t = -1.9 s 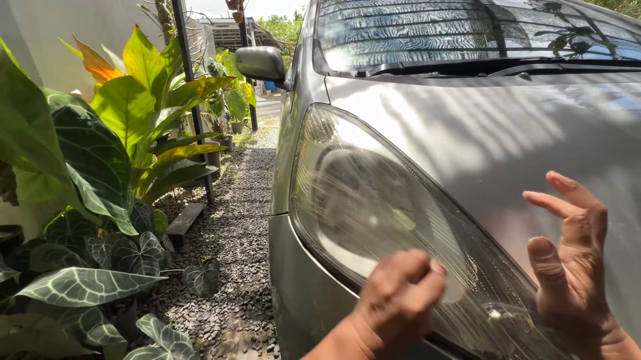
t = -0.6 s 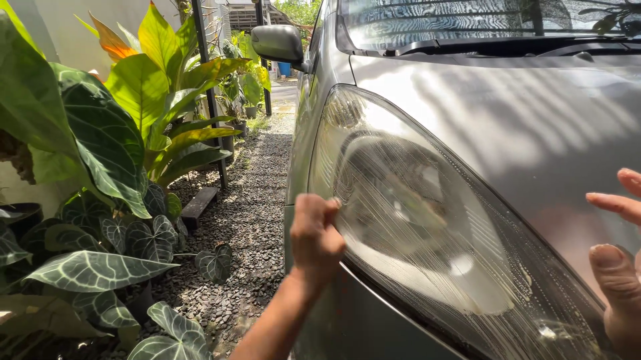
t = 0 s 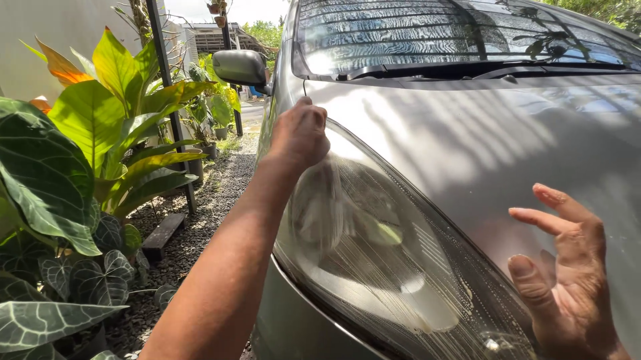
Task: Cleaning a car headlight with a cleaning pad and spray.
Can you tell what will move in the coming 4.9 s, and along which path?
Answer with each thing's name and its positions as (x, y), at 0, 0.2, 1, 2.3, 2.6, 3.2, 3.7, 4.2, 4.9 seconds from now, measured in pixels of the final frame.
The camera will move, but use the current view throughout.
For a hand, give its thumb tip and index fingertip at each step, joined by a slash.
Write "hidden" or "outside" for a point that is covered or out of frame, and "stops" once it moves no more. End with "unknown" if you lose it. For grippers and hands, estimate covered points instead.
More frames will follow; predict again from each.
left hand: (319, 131)/(323, 132) (338, 131)/(344, 129) (296, 108)/(299, 106) (302, 111)/(307, 111) (325, 134)/(328, 134) (347, 146)/(354, 146) (330, 135)/(336, 141) (320, 133)/(322, 132) (298, 143)/(300, 145)
right hand: (515, 258)/(544, 199) (508, 257)/(519, 210) (507, 245)/(516, 207) (503, 244)/(510, 206) (506, 248)/(512, 210) (518, 242)/(520, 204) (559, 247)/(533, 202) (536, 243)/(524, 203) (528, 248)/(528, 208)

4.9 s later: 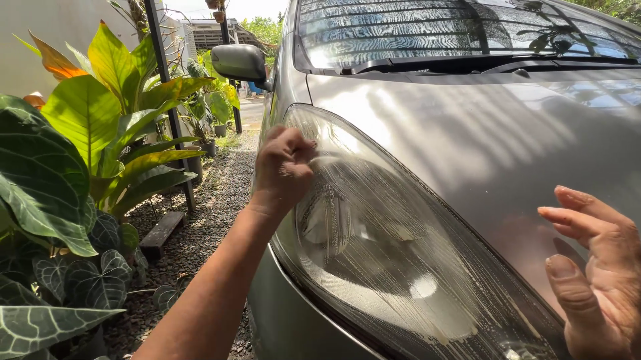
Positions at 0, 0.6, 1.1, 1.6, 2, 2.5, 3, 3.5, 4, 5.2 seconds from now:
small brownish cleaning pad: (311, 146) (382, 203) (341, 182) (308, 165) (286, 154) (312, 218) (381, 307) (422, 343) outside outside
left hand: (297, 140)/(299, 142) (355, 189)/(357, 198) (497, 346)/(501, 346) (296, 217)/(301, 216) (275, 158)/(285, 151) (307, 222)/(309, 222) (365, 321)/(377, 305) (267, 186)/(266, 187) outside outside
right hand: (556, 257)/(552, 212) (546, 252)/(548, 212) (552, 261)/(548, 216) (553, 260)/(553, 215) (553, 257)/(557, 220) (546, 259)/(551, 221) (544, 261)/(549, 221) (541, 257)/(547, 220) (527, 253)/(533, 215) (633, 253)/(582, 213)

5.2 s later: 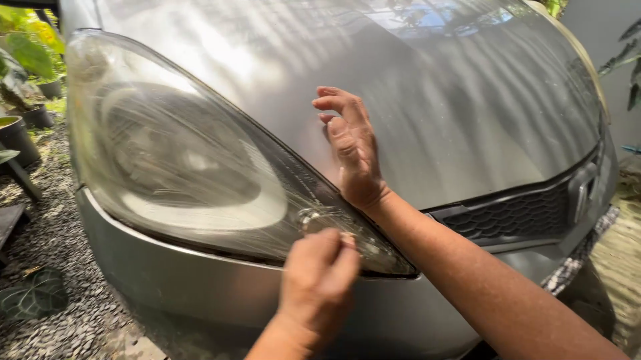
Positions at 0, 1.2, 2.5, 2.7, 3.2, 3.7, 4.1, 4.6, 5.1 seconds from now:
small brownish cleaning pad: (346, 238) hidden (51, 141) (68, 153) (115, 185) hidden hidden hidden hidden
left hand: (360, 263)/(361, 261) (298, 210)/(293, 209) (59, 148)/(59, 145) (149, 220)/(153, 206) (106, 201)/(110, 188) (129, 132)/(140, 127) (87, 90)/(93, 88) (154, 112)/(159, 109) (229, 179)/(230, 177)
right hand: (331, 123)/(315, 104) (319, 120)/(297, 105) (292, 148)/(286, 119) (296, 149)/(289, 120) (294, 153)/(290, 124) (291, 153)/(286, 126) (289, 152)/(279, 123) (297, 149)/(279, 122) (295, 146)/(277, 123)

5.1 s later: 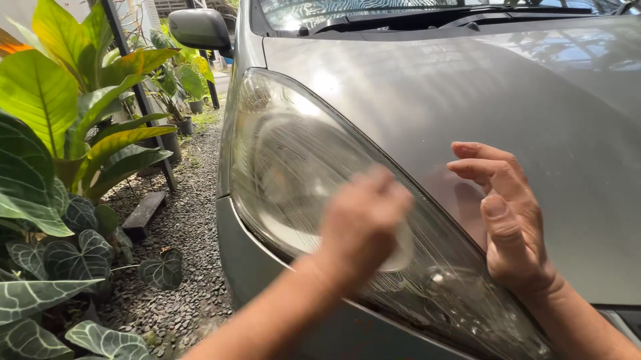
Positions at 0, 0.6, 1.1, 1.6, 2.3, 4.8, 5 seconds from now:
small brownish cleaning pad: hidden hidden hidden hidden hidden (461, 298) (357, 196)
left hand: (383, 210)/(386, 209) (425, 242)/(426, 238) (376, 229)/(384, 229) (278, 187)/(282, 178) (336, 273)/(345, 263) unknown
right hand: (488, 197)/(451, 166) (488, 196)/(455, 169) (485, 197)/(459, 172) (481, 199)/(459, 175) (474, 194)/(453, 168) (483, 299)/(463, 280) (371, 191)/(355, 190)

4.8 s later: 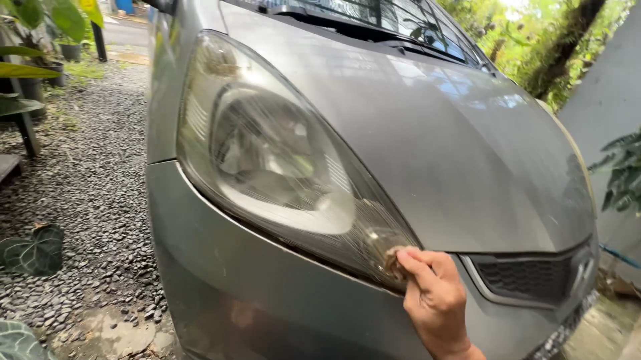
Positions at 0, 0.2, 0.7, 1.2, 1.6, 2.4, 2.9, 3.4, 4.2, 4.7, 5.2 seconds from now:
small brownish cleaning pad: (397, 261) (328, 180) (332, 147) (346, 198) (338, 175) (259, 111) (269, 89) (235, 47) hidden hidden (288, 142)
right hand: (409, 262)/(400, 247) (339, 176)/(327, 174) (343, 146)/(332, 144) (364, 205)/(343, 191) (349, 171)/(338, 163) (271, 104)/(265, 103) (266, 90)/(266, 92) (241, 42)/(239, 45) (215, 82)/(216, 84) (253, 135)/(249, 131) (295, 151)/(281, 147)

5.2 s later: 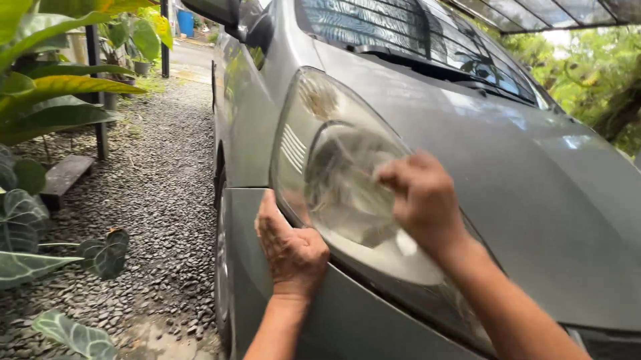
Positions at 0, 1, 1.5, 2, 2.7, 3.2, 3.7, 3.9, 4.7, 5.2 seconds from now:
small brownish cleaning pad: (381, 175) (423, 300) (380, 199) (415, 186) (443, 222) (462, 267) (456, 280) (419, 228) (426, 181) (381, 180)
left hand: (292, 228)/(262, 191) (286, 231)/(264, 189) (289, 232)/(269, 191) (285, 234)/(268, 193) (287, 234)/(269, 196) (289, 232)/(271, 194) (287, 229)/(270, 190) (291, 233)/(275, 195) (292, 231)/(276, 192) (293, 229)/(274, 190)
right hand: (386, 184)/(373, 179) (437, 327)/(423, 305) (405, 211)/(391, 207) (431, 195)/(417, 191) (464, 237)/(452, 233) (471, 282)/(460, 272) (460, 284)/(448, 272) (439, 249)/(424, 238) (433, 188)/(423, 186) (387, 174)/(384, 177)

